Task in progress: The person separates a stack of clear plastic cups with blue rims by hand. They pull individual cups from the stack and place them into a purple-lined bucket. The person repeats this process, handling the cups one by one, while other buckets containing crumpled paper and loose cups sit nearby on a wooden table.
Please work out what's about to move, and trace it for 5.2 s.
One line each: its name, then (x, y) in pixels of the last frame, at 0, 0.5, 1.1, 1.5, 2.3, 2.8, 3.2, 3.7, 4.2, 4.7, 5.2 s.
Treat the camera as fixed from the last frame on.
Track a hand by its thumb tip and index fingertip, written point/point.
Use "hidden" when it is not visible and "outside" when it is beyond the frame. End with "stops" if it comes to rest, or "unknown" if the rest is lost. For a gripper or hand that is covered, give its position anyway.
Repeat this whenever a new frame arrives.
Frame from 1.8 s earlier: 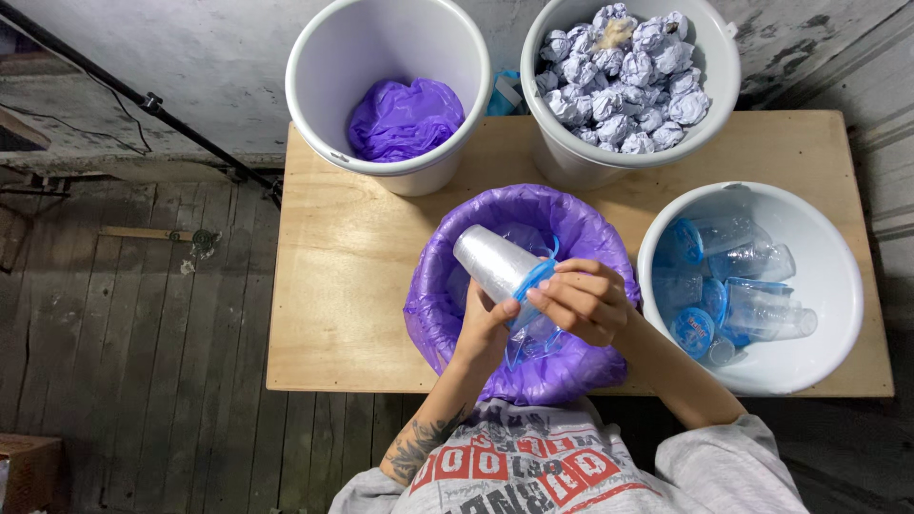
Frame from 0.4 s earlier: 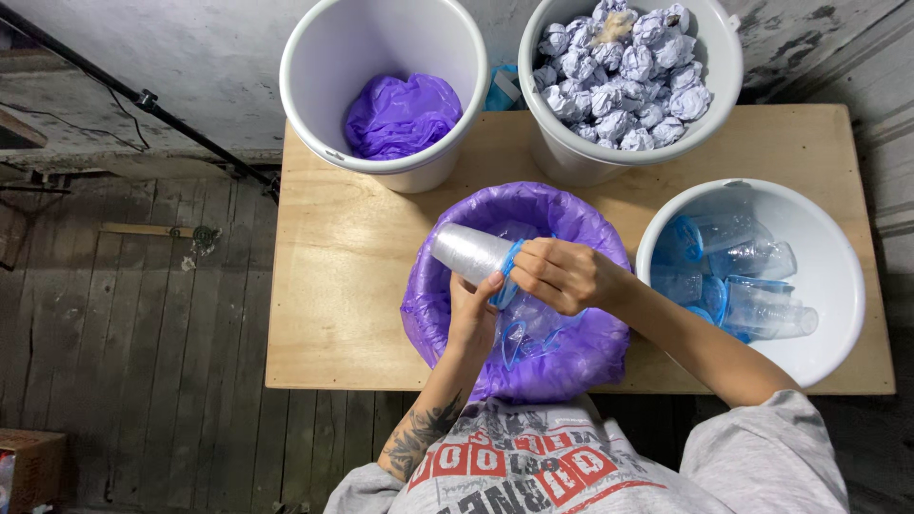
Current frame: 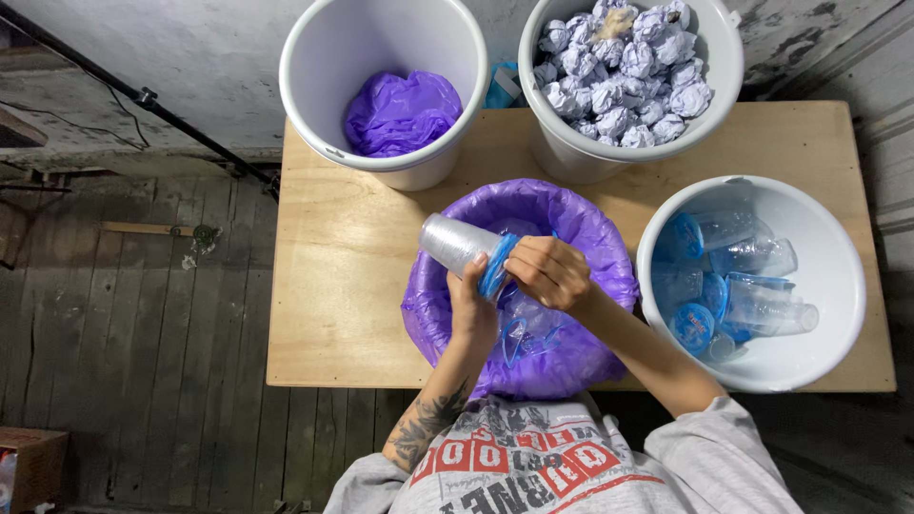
stack of clear plastic cups with blue rims: (468, 251) (454, 246) (451, 250) (443, 250) (459, 249) (459, 250) (461, 255) (485, 266) (481, 272) (458, 270) (460, 264)
clear plastic cup with blue rim: hidden (502, 263) (513, 284) (534, 247) (528, 247) hidden hidden hidden hidden hidden hidden
left hand: (478, 260)/(482, 246) (462, 248)/(464, 236) (468, 257)/(464, 240) (464, 258)/(450, 239) (481, 258)/(473, 239) (484, 259)/(469, 230) (483, 266)/(470, 233) (490, 288)/(495, 245) (492, 295)/(494, 250) (456, 281)/(479, 259) (455, 270)/(475, 256)
right hand: (510, 260)/(510, 257) (505, 267)/(507, 264) (506, 319)/(514, 232) (531, 258)/(549, 222) (523, 263)/(540, 216) (484, 327)/(494, 247) (489, 325)/(492, 240) (536, 272)/(546, 260) (524, 270)/(540, 271) (495, 270)/(511, 269) (498, 270)/(504, 264)

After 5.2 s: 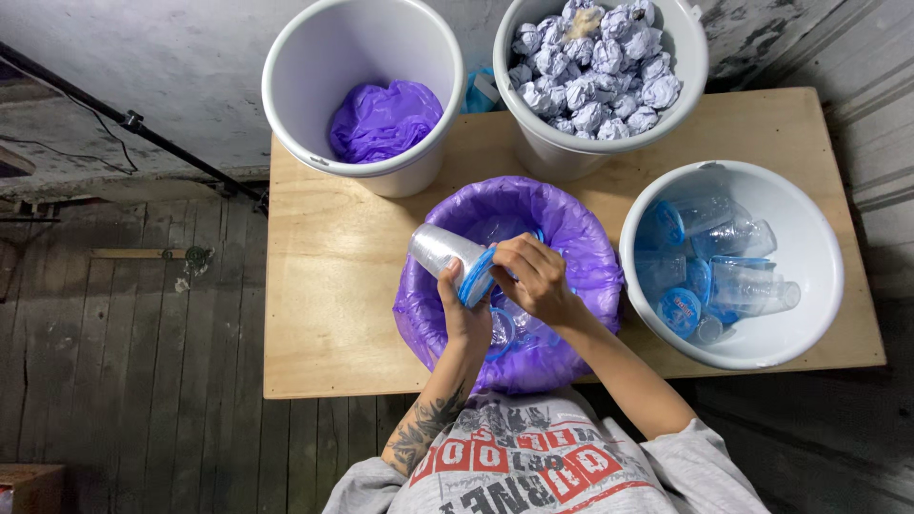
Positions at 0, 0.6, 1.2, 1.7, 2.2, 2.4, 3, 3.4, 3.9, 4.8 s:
stack of clear plastic cups with blue rims: (453, 260) (464, 251) (462, 252) (453, 247) (463, 251) (461, 251) (455, 256) (443, 245) (424, 244) (422, 256)
left hand: (448, 266)/(467, 251) (467, 253)/(473, 241) (465, 248)/(476, 240) (457, 252)/(468, 238) (472, 247)/(474, 238) (470, 251)/(475, 237) (457, 254)/(462, 240) (437, 242)/(450, 238) (426, 242)/(435, 227) (431, 257)/(425, 238)
right hand: (490, 263)/(495, 257) (504, 258)/(514, 259) (497, 253)/(510, 251) (483, 251)/(505, 251) (501, 237)/(516, 236) (497, 239)/(516, 238) (491, 251)/(498, 246) (495, 262)/(501, 263) (519, 296)/(489, 270) (485, 287)/(488, 228)

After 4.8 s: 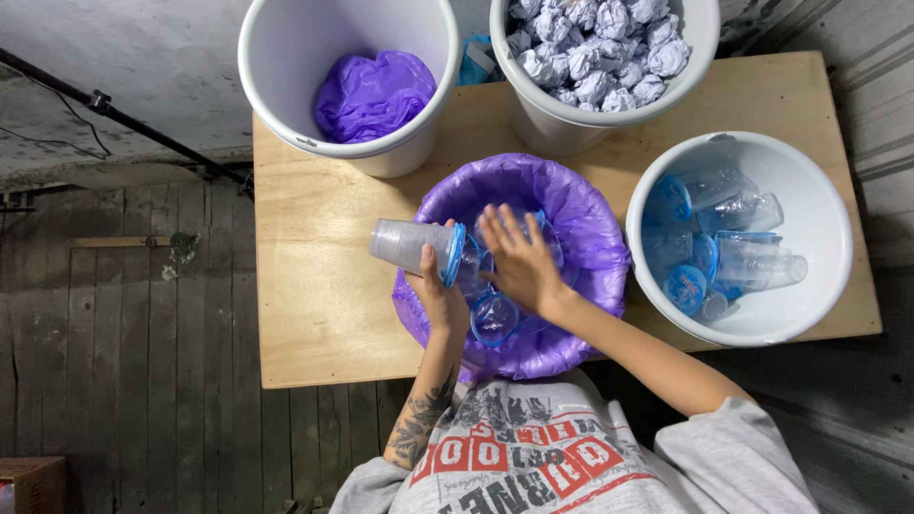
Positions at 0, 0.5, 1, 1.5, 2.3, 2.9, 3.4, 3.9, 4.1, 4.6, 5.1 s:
stack of clear plastic cups with blue rims: (417, 247) (419, 253) (423, 253) (435, 251) (508, 290) (556, 315) (588, 281) (564, 286) (518, 283) (515, 286) (510, 290)
left hand: (427, 249)/(420, 228) (426, 253)/(420, 235) (390, 260)/(420, 231) (409, 265)/(424, 237) (461, 300)/(510, 267) (534, 346)/(550, 288) (594, 309)/(567, 272) (598, 313)/(568, 252) (565, 302)/(554, 252) (535, 318)/(494, 265) (530, 325)/(498, 266)
right hand: (482, 277)/(485, 216) (483, 291)/(481, 225) (476, 328)/(469, 243) (489, 332)/(483, 245) (507, 263)/(493, 260) (540, 255)/(540, 265) (614, 329)/(604, 233) (613, 323)/(603, 253) (579, 316)/(565, 289) (566, 298)/(567, 303) (568, 309)/(553, 299)

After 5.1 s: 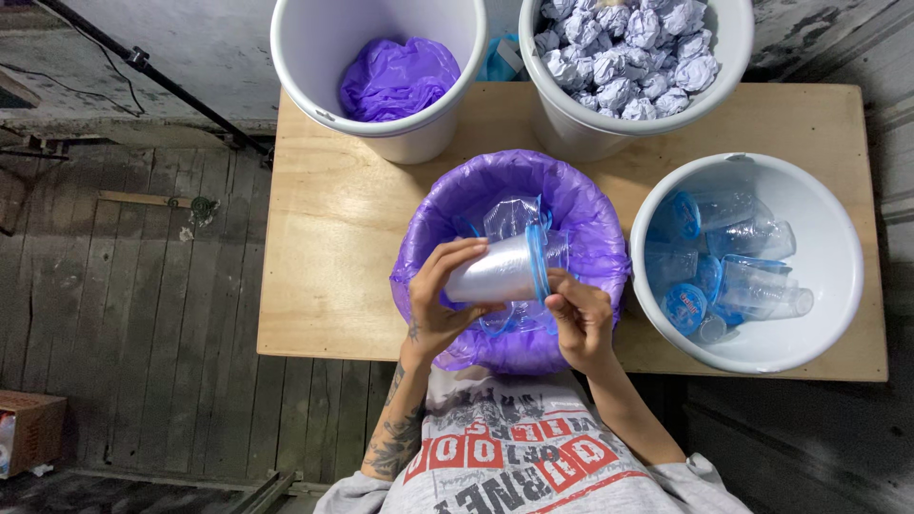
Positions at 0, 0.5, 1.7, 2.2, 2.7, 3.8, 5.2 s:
stack of clear plastic cups with blue rims: (496, 271) (492, 272) (494, 286) (484, 272) (458, 262) (468, 244) (405, 249)
left hand: (510, 307)/(485, 244) (514, 303)/(462, 233) (517, 340)/(520, 253) (500, 310)/(502, 249) (483, 291)/(472, 254) (500, 271)/(484, 238) (438, 268)/(409, 235)
right hand: (550, 297)/(538, 288) (541, 302)/(532, 283) (553, 274)/(564, 279) (536, 254)/(548, 258) (515, 256)/(521, 256) (520, 240)/(527, 233) (490, 301)/(447, 281)

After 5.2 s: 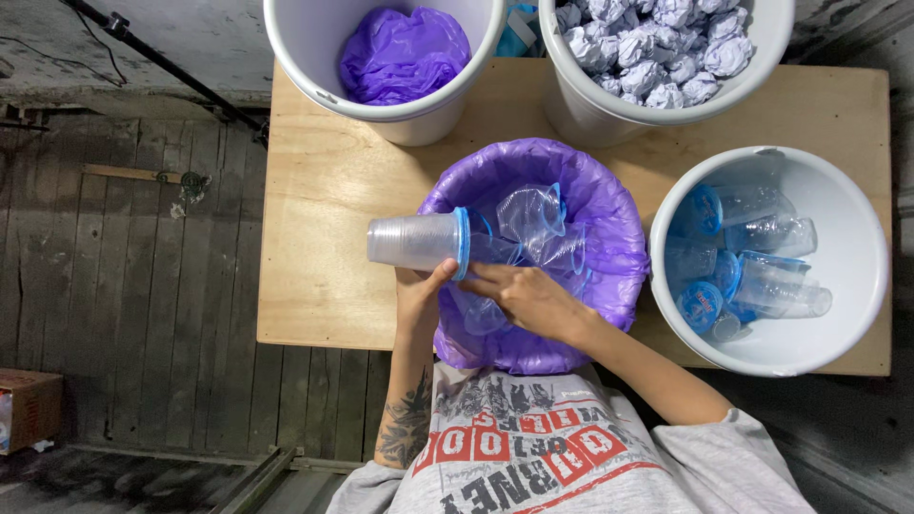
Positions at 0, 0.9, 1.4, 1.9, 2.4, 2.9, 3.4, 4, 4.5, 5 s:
stack of clear plastic cups with blue rims: (418, 243) (420, 243) (470, 243) (489, 244) (440, 246) (440, 254) (453, 254) (496, 279) stops
left hand: (453, 264)/(421, 228) (456, 265)/(437, 231) (504, 266)/(486, 233) (517, 270)/(507, 242) (475, 272)/(455, 230) (476, 276)/(454, 234) (481, 278)/(462, 240) (507, 318)/(517, 255) (507, 321)/(517, 263) (515, 333)/(522, 256)
right hand: (504, 297)/(461, 277) (469, 324)/(452, 286) (549, 297)/(511, 216) (536, 265)/(508, 216) (539, 281)/(505, 220) (491, 321)/(488, 232) (506, 290)/(507, 242) (544, 290)/(557, 287) (543, 288)/(556, 293) (545, 291)/(563, 293)

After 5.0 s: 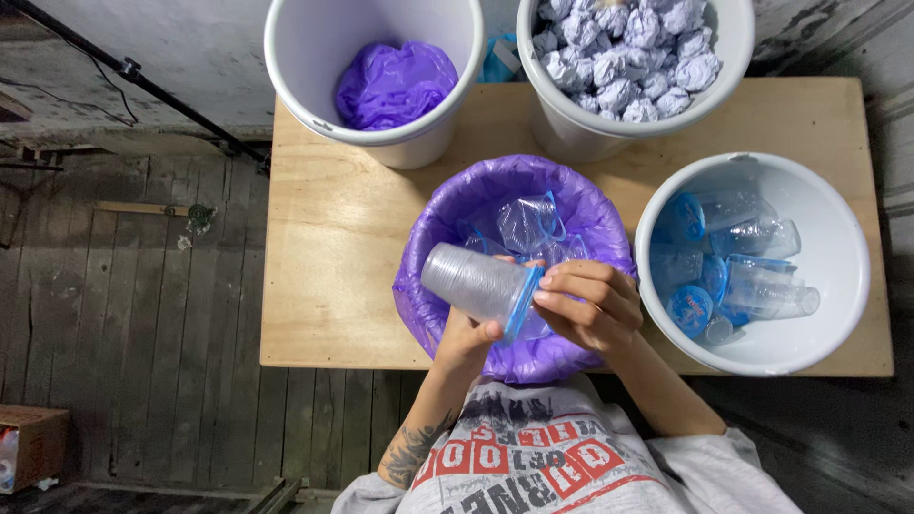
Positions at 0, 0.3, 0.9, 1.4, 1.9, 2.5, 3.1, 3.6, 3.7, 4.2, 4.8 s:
stack of clear plastic cups with blue rims: (481, 286) (486, 289) (489, 292) (489, 296) (492, 295) (492, 290) (482, 272) (471, 264) (469, 264) (463, 252) (461, 256)
left hand: (499, 331)/(507, 261) (506, 339)/(511, 258) (508, 342)/(513, 263) (511, 347)/(517, 266) (512, 346)/(518, 264) (517, 336)/(515, 264) (495, 295)/(495, 256) (474, 270)/(488, 258) (469, 266)/(490, 257) (455, 249)/(485, 243) (448, 258)/(484, 243)
right hand: (526, 290)/(541, 289) (528, 299)/(551, 299) (532, 303)/(551, 301) (539, 313)/(555, 307) (537, 312)/(556, 309) (548, 323)/(554, 302) (538, 282)/(540, 282) (514, 270)/(513, 266) (513, 272)/(508, 265) (502, 263)/(499, 258) (560, 301)/(573, 306)

